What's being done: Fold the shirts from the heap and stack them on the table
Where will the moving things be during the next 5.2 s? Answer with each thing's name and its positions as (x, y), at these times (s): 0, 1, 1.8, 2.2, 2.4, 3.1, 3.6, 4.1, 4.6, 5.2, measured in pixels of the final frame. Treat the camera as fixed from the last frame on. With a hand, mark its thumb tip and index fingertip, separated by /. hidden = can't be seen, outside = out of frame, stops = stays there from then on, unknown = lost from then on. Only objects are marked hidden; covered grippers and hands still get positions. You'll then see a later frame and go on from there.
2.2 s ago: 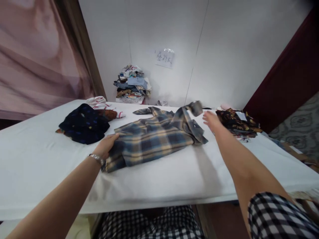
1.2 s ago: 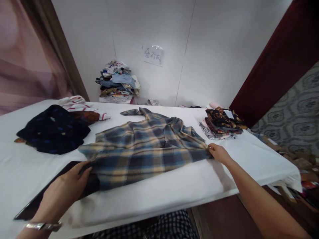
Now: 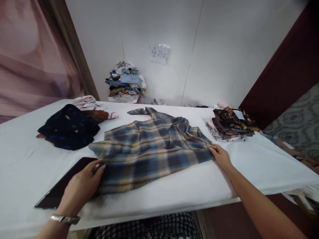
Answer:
blue and tan plaid shirt: (152, 151) (151, 144) (153, 151) (154, 147) (155, 148) (151, 147) (148, 146) (148, 146) (153, 144) (159, 147)
left hand: (102, 163)/(99, 161) (188, 134)/(192, 134) (179, 134)/(187, 129) (169, 123)/(169, 126) (159, 112)/(158, 114) (129, 169)/(139, 166) (123, 174)/(132, 169) (127, 188)/(131, 178) (119, 183)/(128, 184) (129, 186)/(128, 187)
right hand: (210, 146)/(210, 145) (209, 146)/(208, 145) (209, 148)/(209, 146) (211, 148)/(210, 149) (211, 148)/(210, 149) (212, 148)/(211, 149) (211, 145)/(210, 148) (212, 139)/(211, 139) (208, 138)/(208, 137) (208, 160)/(207, 155)

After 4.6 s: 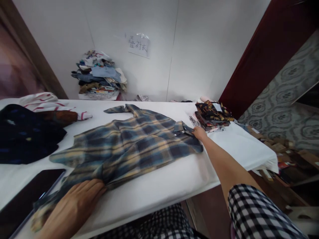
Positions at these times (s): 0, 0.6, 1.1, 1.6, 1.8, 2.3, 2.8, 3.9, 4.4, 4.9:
blue and tan plaid shirt: (135, 145) (141, 147) (146, 147) (142, 148) (140, 149) (139, 149) (142, 143) (130, 155) (133, 153) (124, 161)
left hand: (93, 195)/(106, 193) (106, 196)/(105, 196) (81, 178)/(85, 180) (83, 148)/(86, 144) (68, 148)/(71, 145) (116, 123)/(116, 123) (136, 103)/(136, 105) (96, 134)/(99, 127) (94, 126)/(97, 127) (97, 161)/(102, 163)
right hand: (192, 132)/(192, 131) (192, 153)/(191, 149) (191, 148)/(190, 147) (189, 148)/(188, 147) (189, 147)/(188, 147) (166, 152)/(162, 143) (162, 157)/(158, 144) (178, 135)/(173, 132) (185, 122)/(190, 111) (222, 119)/(217, 109)

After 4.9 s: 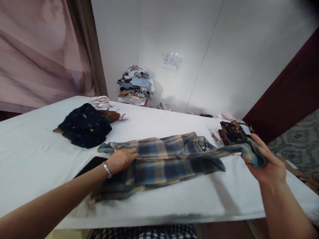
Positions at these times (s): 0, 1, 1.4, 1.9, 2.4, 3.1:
left hand: (133, 157)/(135, 160) (131, 156)/(132, 158) (125, 149)/(120, 146) (121, 153)/(123, 149) (133, 154)/(132, 146) (133, 153)/(133, 148)
right hand: (259, 146)/(253, 134) (146, 125)/(146, 119) (193, 132)/(192, 134) (192, 139)/(191, 142) (179, 140)/(181, 134) (203, 145)/(206, 145)

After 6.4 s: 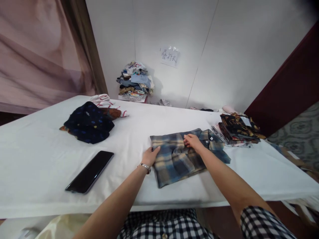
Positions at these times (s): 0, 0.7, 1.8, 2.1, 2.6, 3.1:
blue and tan plaid shirt: (185, 156) (176, 160) (191, 151) (193, 152) (191, 150) (189, 113)
left hand: (160, 147)/(159, 149) (149, 149)/(147, 150) (184, 148)/(182, 143) (181, 134)/(179, 132) (189, 134)/(184, 134) (176, 103)/(171, 88)
right hand: (182, 136)/(184, 140) (174, 151)/(172, 140) (199, 156)/(197, 147) (212, 164)/(210, 166) (203, 157)/(202, 161) (213, 125)/(213, 122)

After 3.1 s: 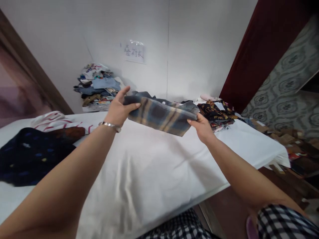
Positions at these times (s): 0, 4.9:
left hand: (142, 107)/(133, 90) (77, 172)/(71, 164)
right hand: (187, 122)/(188, 118) (172, 161)/(169, 148)

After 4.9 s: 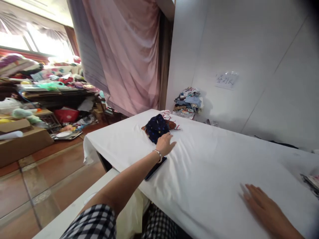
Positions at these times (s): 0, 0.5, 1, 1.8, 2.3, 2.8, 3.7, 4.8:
navy polka-dot shirt: (157, 128) (157, 126) (192, 138) (215, 174) (242, 156) (227, 149) (225, 155) (217, 171)
left hand: (175, 143)/(173, 137) (158, 132)/(156, 130) (226, 152)/(226, 154) (195, 146)/(194, 150) (195, 106)/(193, 106) (217, 93)/(213, 91) (214, 165)/(212, 167) (185, 151)/(183, 148)
right hand: (244, 194)/(242, 177) (213, 186)/(212, 174) (245, 171)/(238, 161) (273, 176)/(276, 170) outside (317, 135)/outside (250, 187)/(241, 183) (266, 167)/(276, 164)

